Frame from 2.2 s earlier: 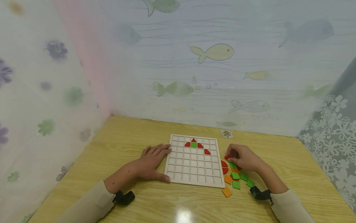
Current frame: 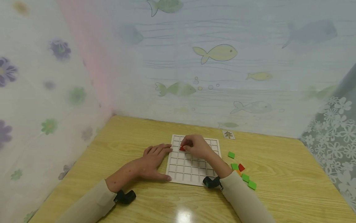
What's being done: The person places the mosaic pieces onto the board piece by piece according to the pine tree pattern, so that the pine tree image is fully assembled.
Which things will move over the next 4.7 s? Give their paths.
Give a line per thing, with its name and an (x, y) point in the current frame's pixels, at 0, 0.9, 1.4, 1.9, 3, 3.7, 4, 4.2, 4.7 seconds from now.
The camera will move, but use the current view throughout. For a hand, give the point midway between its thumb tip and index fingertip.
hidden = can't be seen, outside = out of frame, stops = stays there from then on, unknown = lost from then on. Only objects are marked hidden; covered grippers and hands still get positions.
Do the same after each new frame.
green square mosaic piece: (231, 155) (231, 155) (231, 155) (231, 155) (232, 156) (230, 155) (220, 152) (215, 152) (206, 149)
right hand: (181, 147) (184, 149) (203, 149) (227, 148) (231, 156) (228, 154) (219, 151) (214, 150) (205, 147)

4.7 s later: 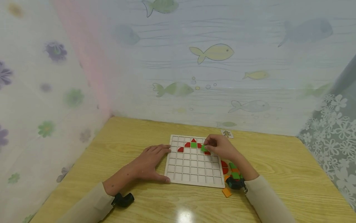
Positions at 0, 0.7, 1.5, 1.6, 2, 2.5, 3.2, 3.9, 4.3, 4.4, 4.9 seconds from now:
green square mosaic piece: (233, 165) (233, 165) (233, 165) (233, 165) (233, 165) (233, 165) (232, 163) (229, 161) (224, 159) (221, 158) (209, 153)
right hand: (204, 147) (200, 148) (210, 153) (214, 154) (223, 158) (230, 164) (231, 163) (228, 160) (222, 158) (220, 157) (208, 152)

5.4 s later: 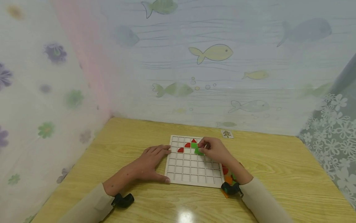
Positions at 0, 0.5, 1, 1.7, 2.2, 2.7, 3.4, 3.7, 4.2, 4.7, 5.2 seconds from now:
green square mosaic piece: (197, 151) (189, 150) stops
right hand: (197, 149) (189, 148) (188, 148) (186, 149) (195, 148) (212, 154) (231, 165) (234, 169) (234, 171) (234, 173) (235, 170)

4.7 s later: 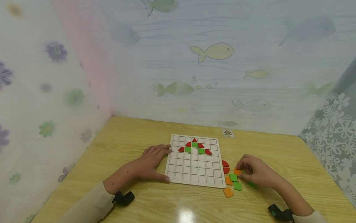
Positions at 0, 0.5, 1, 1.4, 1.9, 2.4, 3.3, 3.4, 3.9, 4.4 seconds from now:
orange square mosaic piece: (238, 172) (238, 171) (231, 165) (222, 160) (209, 154) (198, 150) (195, 150) stops
right hand: (236, 173) (236, 170) (229, 163) (220, 159) (208, 152) (197, 148) (194, 148) (194, 148) (198, 148) (208, 152)

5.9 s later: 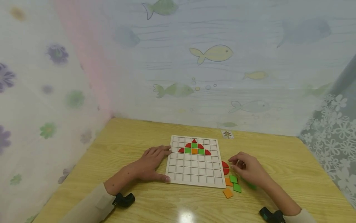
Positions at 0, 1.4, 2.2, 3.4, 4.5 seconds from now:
red quarter-circle mosaic piece: (225, 165) (225, 164) (227, 163) (201, 157) (201, 157)
right hand: (228, 164) (224, 164) (224, 163) (199, 156) (198, 158)

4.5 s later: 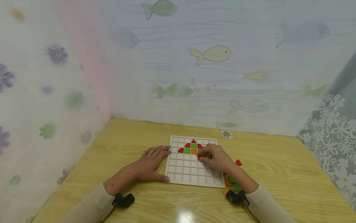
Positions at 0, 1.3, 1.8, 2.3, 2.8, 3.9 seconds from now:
red quarter-circle mosaic piece: (225, 172) (225, 172) (225, 170) (226, 168) (227, 163) (205, 160)
right hand: (197, 158) (217, 163) (221, 169) (223, 169) (221, 165) (204, 159)

